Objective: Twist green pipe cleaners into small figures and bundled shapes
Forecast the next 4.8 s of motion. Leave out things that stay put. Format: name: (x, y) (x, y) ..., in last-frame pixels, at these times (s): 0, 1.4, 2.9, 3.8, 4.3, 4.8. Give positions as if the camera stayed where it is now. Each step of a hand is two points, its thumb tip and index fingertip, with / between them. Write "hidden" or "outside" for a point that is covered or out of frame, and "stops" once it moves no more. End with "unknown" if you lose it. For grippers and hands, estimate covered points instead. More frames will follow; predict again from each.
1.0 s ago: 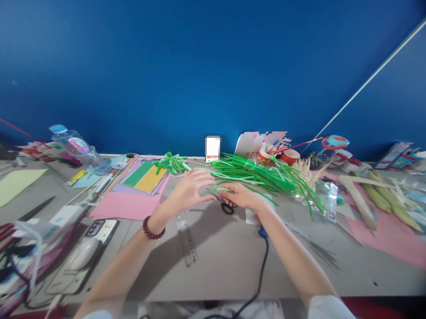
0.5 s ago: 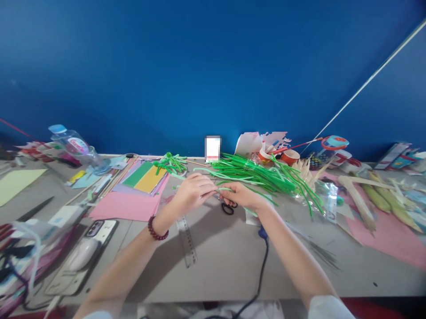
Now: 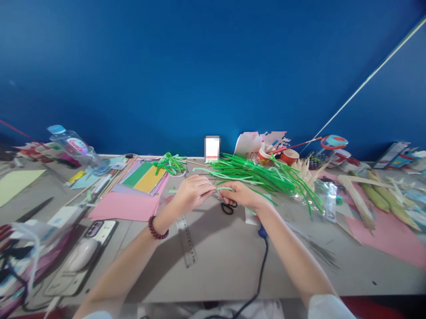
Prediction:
light green pipe cleaner bundle: (217, 189) (216, 193) (213, 184) (215, 184) (215, 181) (215, 180)
left hand: (214, 192)/(216, 192) (216, 197)/(214, 196) (217, 185)/(213, 191) (209, 183)/(213, 181) stops
right hand: (219, 191)/(220, 198) (222, 186)/(221, 185) stops

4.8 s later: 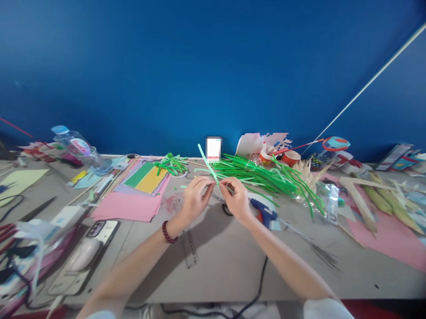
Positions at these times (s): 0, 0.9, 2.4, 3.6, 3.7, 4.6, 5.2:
left hand: (213, 187)/(216, 185) (217, 189)/(215, 194) (214, 186)/(218, 185) (214, 187)/(217, 185) (215, 186)/(217, 185) (214, 187)/(218, 186) (215, 185)/(216, 189)

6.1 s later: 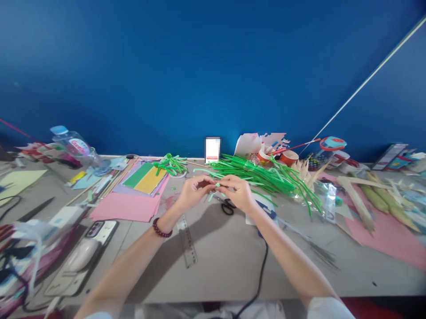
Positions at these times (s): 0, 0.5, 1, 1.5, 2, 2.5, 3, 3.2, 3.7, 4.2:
light green pipe cleaner bundle: (217, 186) (216, 194) (215, 194) (215, 195) (215, 197) (216, 191) (215, 203) (218, 203) (219, 200) (219, 197)
left hand: (216, 186)/(214, 186) (218, 186)/(223, 191) (219, 185)/(216, 198) (219, 185)/(215, 198) (219, 186)/(214, 199) (223, 188)/(222, 196) (221, 187)/(225, 200) (224, 190)/(228, 189) (223, 192)/(219, 194) (226, 195)/(223, 198)
right hand: (218, 188)/(214, 184) (220, 187)/(215, 185) (219, 185)/(215, 183) (222, 180)/(217, 184) (220, 182)/(216, 185) (223, 180)/(218, 184) (222, 181)/(221, 192) (223, 179)/(217, 184) stops

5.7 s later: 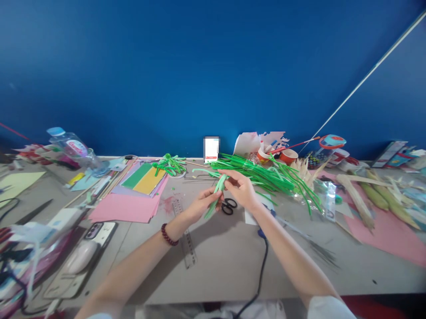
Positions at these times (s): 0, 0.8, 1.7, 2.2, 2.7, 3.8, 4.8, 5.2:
light green pipe cleaner bundle: (217, 193) (220, 191) (227, 185) (233, 181) (226, 189) (212, 198) (213, 201) (218, 190)
left hand: (222, 192)/(222, 200) (223, 194)/(221, 206) (224, 195)/(221, 208) (227, 195)/(220, 208) (218, 194)/(214, 200) (215, 182)/(213, 202) (222, 194)/(217, 195) (224, 196)/(219, 193)
right hand: (226, 182)/(219, 171) (226, 178)/(219, 173) (237, 169)/(234, 167) (243, 166)/(241, 163) (232, 172)/(228, 168) (220, 186)/(214, 183) (224, 179)/(220, 181) (226, 176)/(224, 180)

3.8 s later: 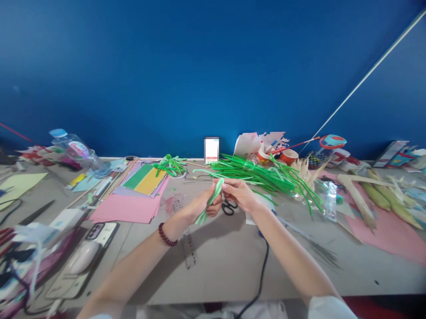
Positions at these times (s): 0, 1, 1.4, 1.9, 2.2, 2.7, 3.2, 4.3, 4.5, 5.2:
light green pipe cleaner bundle: (212, 198) (214, 201) (219, 190) (218, 185) (219, 183) (218, 187) (219, 190) (216, 196) (219, 194) (226, 189)
left hand: (216, 182)/(214, 203) (222, 194)/(218, 196) (225, 196)/(220, 194) (219, 189)/(213, 190) (219, 188)/(213, 189) (201, 176)/(202, 184) (220, 192)/(220, 198) (222, 188)/(222, 198) (222, 190)/(220, 201) (223, 195)/(222, 207)
right hand: (221, 186)/(214, 184) (225, 179)/(221, 182) (226, 177)/(224, 181) (233, 171)/(231, 175) (236, 168)/(234, 173) (235, 170)/(232, 174) (223, 179)/(223, 183) (222, 182)/(220, 185) (223, 180)/(221, 184) (234, 172)/(230, 175)

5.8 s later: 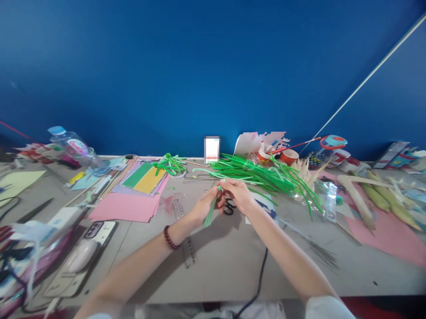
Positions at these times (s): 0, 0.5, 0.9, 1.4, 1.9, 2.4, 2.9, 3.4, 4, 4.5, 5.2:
light green pipe cleaner bundle: (213, 205) (216, 199) (225, 189) (218, 202) (217, 191) (217, 188) (206, 191) (198, 190) (195, 188) (197, 187) (200, 187)
single light green pipe cleaner: (210, 171) (210, 171) (210, 171) (210, 171) (210, 171) (210, 171) (210, 171) (210, 171) (208, 165) (248, 139) (241, 163)
left hand: (220, 187)/(224, 198) (219, 191)/(219, 203) (223, 194)/(221, 206) (223, 188)/(225, 195) (222, 188)/(218, 199) (222, 188)/(218, 198) (212, 183)/(208, 191) (203, 179)/(200, 186) (198, 178)/(195, 183) (199, 178)/(198, 183) (200, 177)/(204, 178)
right hand: (221, 182)/(219, 190) (222, 180)/(221, 185) (231, 173)/(230, 177) (221, 180)/(221, 187) (222, 179)/(219, 185) (222, 181)/(220, 181) (230, 174)/(226, 172) (222, 180)/(217, 180) (211, 162)/(209, 163) (258, 130)/(256, 136) (252, 153)/(253, 156)

